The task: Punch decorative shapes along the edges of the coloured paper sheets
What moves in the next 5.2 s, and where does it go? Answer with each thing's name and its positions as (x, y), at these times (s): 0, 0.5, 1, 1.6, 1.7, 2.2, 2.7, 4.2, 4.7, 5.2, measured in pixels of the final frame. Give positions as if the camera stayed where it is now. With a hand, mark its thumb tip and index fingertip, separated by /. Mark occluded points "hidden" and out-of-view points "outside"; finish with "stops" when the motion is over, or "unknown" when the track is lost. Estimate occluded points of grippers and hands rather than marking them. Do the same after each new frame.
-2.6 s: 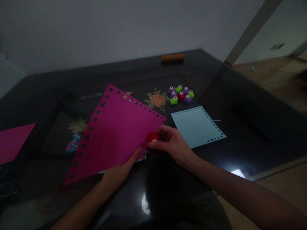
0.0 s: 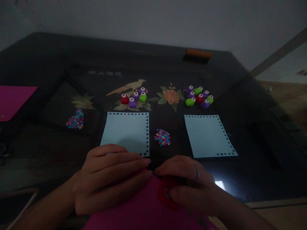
pink punched paper sheet: (144, 211) (142, 212) (142, 212) (143, 213) (143, 213) (144, 213) (144, 212) hidden (133, 101) (140, 106)
red craft punch: (168, 193) (167, 196) (168, 199) (168, 199) (168, 199) (168, 199) (169, 196) (196, 119) (217, 86) (183, 91)
left hand: (129, 179)/(149, 178) (130, 182)/(150, 181) (131, 185)/(153, 185) (132, 185)/(154, 183) (131, 185)/(154, 183) (130, 187)/(154, 184) (129, 186)/(151, 183) unknown
right hand: (170, 192)/(158, 177) (176, 208)/(166, 201) (174, 201)/(173, 207) (172, 203)/(171, 210) (175, 207)/(172, 209) (171, 203)/(168, 208) (174, 200)/(170, 204) (187, 124)/(190, 112) (211, 89)/(210, 84) (183, 91)/(182, 90)

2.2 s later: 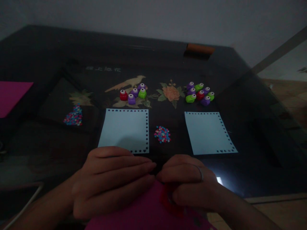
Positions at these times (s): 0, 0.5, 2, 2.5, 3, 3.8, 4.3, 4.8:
pink punched paper sheet: (144, 212) (144, 211) hidden (132, 98) (140, 103) (156, 114) (176, 188) (171, 185)
red craft punch: (169, 199) (171, 196) (201, 117) (228, 82) (185, 87) (192, 90) stops
right hand: (172, 201)/(169, 207) (175, 199)/(171, 203) (188, 122)/(191, 109) (213, 85)/(213, 80) (183, 88)/(182, 86) (186, 138)/(182, 136) (191, 135)/(184, 139) (193, 151)/(191, 159)

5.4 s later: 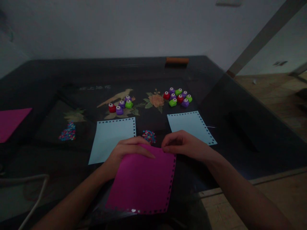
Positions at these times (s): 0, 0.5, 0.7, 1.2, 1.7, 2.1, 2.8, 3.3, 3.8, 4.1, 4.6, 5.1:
pink punched paper sheet: (144, 180) (148, 176) (146, 180) (147, 189) (149, 189) (149, 189) (149, 187) (148, 187) (148, 187) (147, 185) (143, 189) (144, 189)
left hand: (147, 159)/(154, 159) (129, 133)/(133, 126) (139, 146)/(140, 151) (149, 153)/(149, 159) (149, 156)/(149, 160) (149, 157)/(149, 160) (148, 157)/(150, 162) (149, 157)/(150, 161) (150, 156)/(151, 160) (149, 156)/(150, 158) (142, 140)/(143, 141) (142, 140)/(143, 142)
right hand: (162, 152)/(162, 153) (161, 153)/(161, 154) (157, 155)/(157, 156) (154, 157)/(154, 160) (155, 157)/(155, 160) (155, 157)/(155, 160) (156, 159)/(156, 161) (155, 158)/(156, 159) (154, 157)/(156, 159) (155, 157)/(157, 158) (155, 160)/(154, 162) (154, 160)/(154, 163)

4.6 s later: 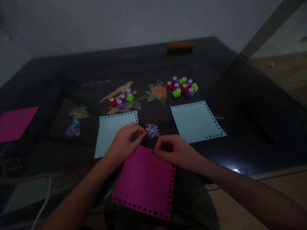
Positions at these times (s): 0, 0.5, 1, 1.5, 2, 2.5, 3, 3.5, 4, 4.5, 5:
pink punched paper sheet: (146, 181) (147, 181) (149, 170) (156, 142) (145, 117) (143, 138) (154, 119) (151, 115) (153, 117) (157, 118) (187, 100)
left hand: (144, 133)/(145, 134) (144, 134)/(146, 135) (141, 128)/(143, 131) (145, 133)/(148, 127) (128, 124)/(128, 121) (135, 133)/(133, 132) (131, 122)/(137, 126) (133, 125)/(137, 131) (137, 125)/(139, 134) (139, 127)/(140, 138) (152, 143)/(158, 138)
right hand: (158, 154)/(157, 156) (157, 153)/(157, 156) (158, 145)/(159, 148) (172, 118)/(171, 122) (187, 104)/(176, 118) (169, 124)/(169, 118) (177, 115)/(177, 112) (173, 117)/(174, 116) (174, 116)/(176, 111) (178, 114)/(179, 108) (212, 99)/(214, 92)

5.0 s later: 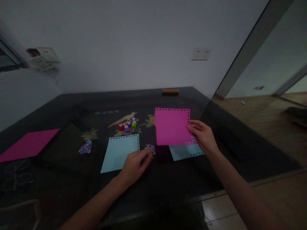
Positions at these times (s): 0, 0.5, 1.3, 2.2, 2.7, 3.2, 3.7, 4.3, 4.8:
pink punched paper sheet: (174, 127) (189, 139) (184, 141) (184, 142) (183, 142) (183, 144) (183, 144) (181, 143) (181, 143)
left hand: (151, 156)/(154, 153) (168, 154)/(173, 149) (169, 155)/(173, 146) (169, 156)/(173, 148) (169, 156)/(172, 148) (169, 156)/(172, 148) (169, 155)/(173, 145) (114, 138)/(117, 135) (119, 148)/(119, 135)
right hand: (187, 126)/(189, 122) (199, 136)/(200, 131) (195, 137)/(196, 132) (194, 137)/(195, 132) (194, 137)/(195, 132) (195, 139)/(193, 136) (195, 136)/(195, 135) (182, 133)/(181, 131) (135, 143)/(136, 134)

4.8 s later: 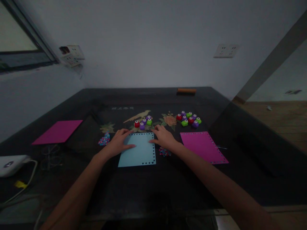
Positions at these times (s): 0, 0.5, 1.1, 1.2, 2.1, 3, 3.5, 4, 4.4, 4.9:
light blue punched paper sheet: (138, 149) (138, 148) (137, 148) (138, 147) (150, 130) (169, 128) (171, 130) (172, 132) stops
left hand: (135, 144)/(134, 131) (135, 145)/(134, 133) (135, 143)/(133, 133) (134, 141)/(132, 131) (142, 137)/(141, 142) (161, 137)/(159, 147) (162, 139)/(160, 149) (163, 141)/(161, 152) (164, 142)/(162, 150) (164, 142)/(161, 149)
right hand: (150, 141)/(151, 132) (150, 142)/(150, 133) (149, 141)/(153, 140) (149, 141)/(154, 141) (163, 125)/(166, 127) (191, 129)/(186, 140) (183, 140)/(182, 144) (182, 144)/(179, 143) stops

